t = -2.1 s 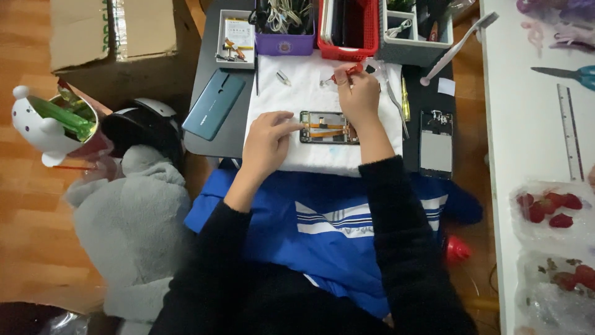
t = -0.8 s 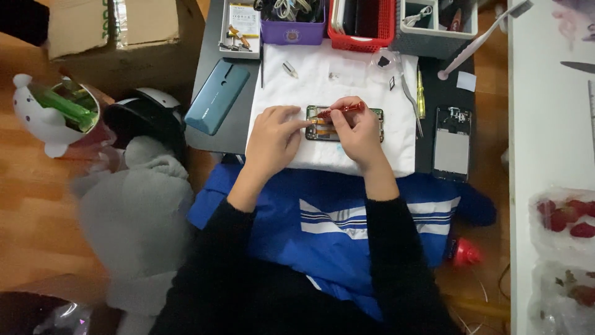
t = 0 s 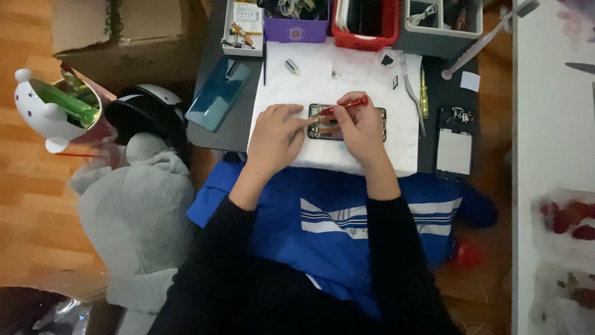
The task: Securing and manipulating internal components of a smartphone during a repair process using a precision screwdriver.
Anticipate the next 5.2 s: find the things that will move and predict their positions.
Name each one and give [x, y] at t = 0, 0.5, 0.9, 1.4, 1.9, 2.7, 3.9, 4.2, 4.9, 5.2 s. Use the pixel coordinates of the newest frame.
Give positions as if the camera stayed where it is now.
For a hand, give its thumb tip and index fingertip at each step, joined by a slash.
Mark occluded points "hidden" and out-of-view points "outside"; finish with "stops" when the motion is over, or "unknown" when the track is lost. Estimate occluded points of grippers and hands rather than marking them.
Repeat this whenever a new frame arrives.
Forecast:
red precision screwdriver: [342, 106] [342, 105] [341, 106] [346, 103] [334, 104] [336, 104] [333, 105] [332, 104] [319, 101] [324, 102]
right hand: [332, 108]/[337, 104] [336, 107]/[340, 102] [335, 106]/[340, 102] [339, 101]/[345, 101] [329, 96]/[331, 101] [330, 99]/[332, 103] [326, 101]/[327, 104] [324, 101]/[326, 103] [324, 94]/[316, 62] [314, 86]/[309, 61]

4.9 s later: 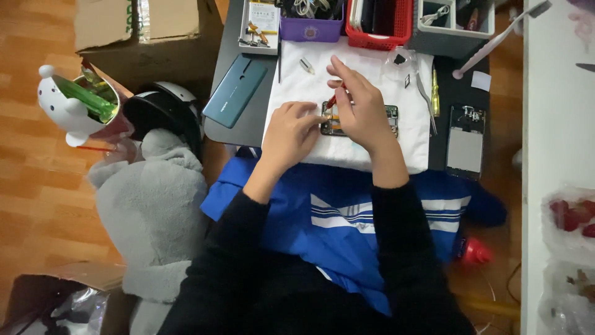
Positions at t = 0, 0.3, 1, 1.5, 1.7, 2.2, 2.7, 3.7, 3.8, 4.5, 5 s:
right hand: [340, 90]/[333, 59] [330, 82]/[326, 57] [320, 82]/[319, 63] [321, 89]/[327, 68] [333, 87]/[329, 63] [337, 93]/[338, 69] [329, 96]/[334, 75] [325, 100]/[336, 80] [331, 97]/[336, 69] [324, 94]/[329, 82] [329, 87]/[327, 65]

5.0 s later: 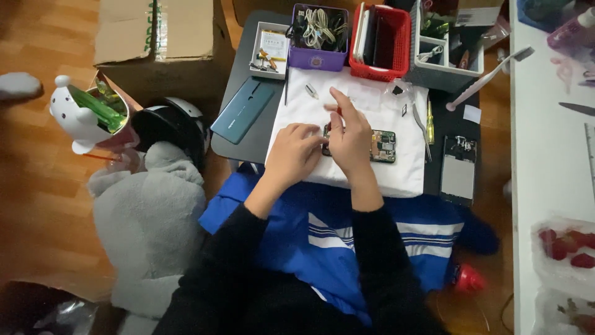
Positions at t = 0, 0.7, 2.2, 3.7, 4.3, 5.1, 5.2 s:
red precision screwdriver: [337, 115] [336, 117] [396, 136] [419, 166] [373, 169] [377, 157] [384, 155]
left hand: [319, 147]/[324, 143] [318, 148]/[321, 142] [315, 145]/[325, 140] [370, 169]/[368, 146] stops
right hand: [333, 111]/[332, 91] [334, 119]/[336, 94] [407, 128]/[419, 117] [426, 159]/[427, 132] [377, 159]/[379, 158] [379, 148]/[379, 142] [384, 145]/[385, 143]

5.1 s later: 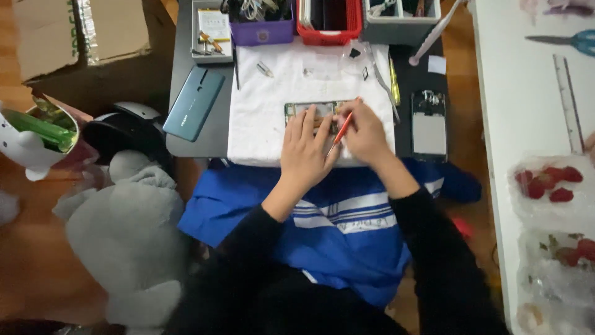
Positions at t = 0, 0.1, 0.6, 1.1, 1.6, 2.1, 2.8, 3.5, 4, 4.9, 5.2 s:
red precision screwdriver: [343, 128] [348, 125] [366, 123] [379, 115] [383, 113] [387, 111] [390, 114] [389, 115] [389, 114] [371, 104] [336, 100]
left hand: [338, 144]/[329, 117] [339, 142]/[330, 116] [340, 142]/[329, 117] [340, 140]/[332, 115] [356, 151]/[339, 117] [321, 123]/[325, 104] [339, 109]/[338, 93] [338, 111]/[342, 97] [332, 106]/[335, 83] [330, 140]/[327, 119] [329, 140]/[324, 121]
right hand: [343, 118]/[341, 112] [346, 115]/[346, 112] [362, 122]/[358, 112] [375, 106]/[355, 99] [379, 104]/[358, 100] [383, 102]/[360, 98] [386, 106]/[362, 102] [383, 106]/[360, 103] [385, 105]/[361, 103] [346, 101]/[350, 107] [328, 107]/[335, 110]

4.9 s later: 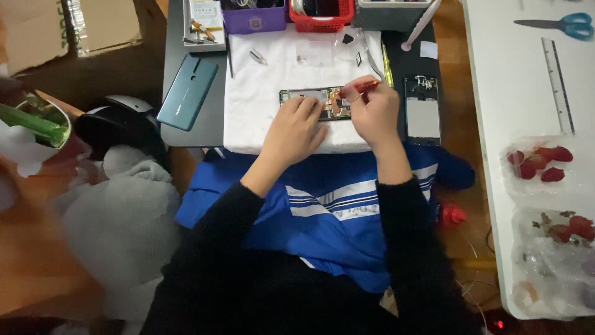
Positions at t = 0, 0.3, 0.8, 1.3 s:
red precision screwdriver: [365, 87] [331, 87] [347, 79] [367, 95]
right hand: [341, 85]/[345, 92] [323, 94]/[330, 97] [335, 93]/[334, 99] [351, 88]/[345, 91]

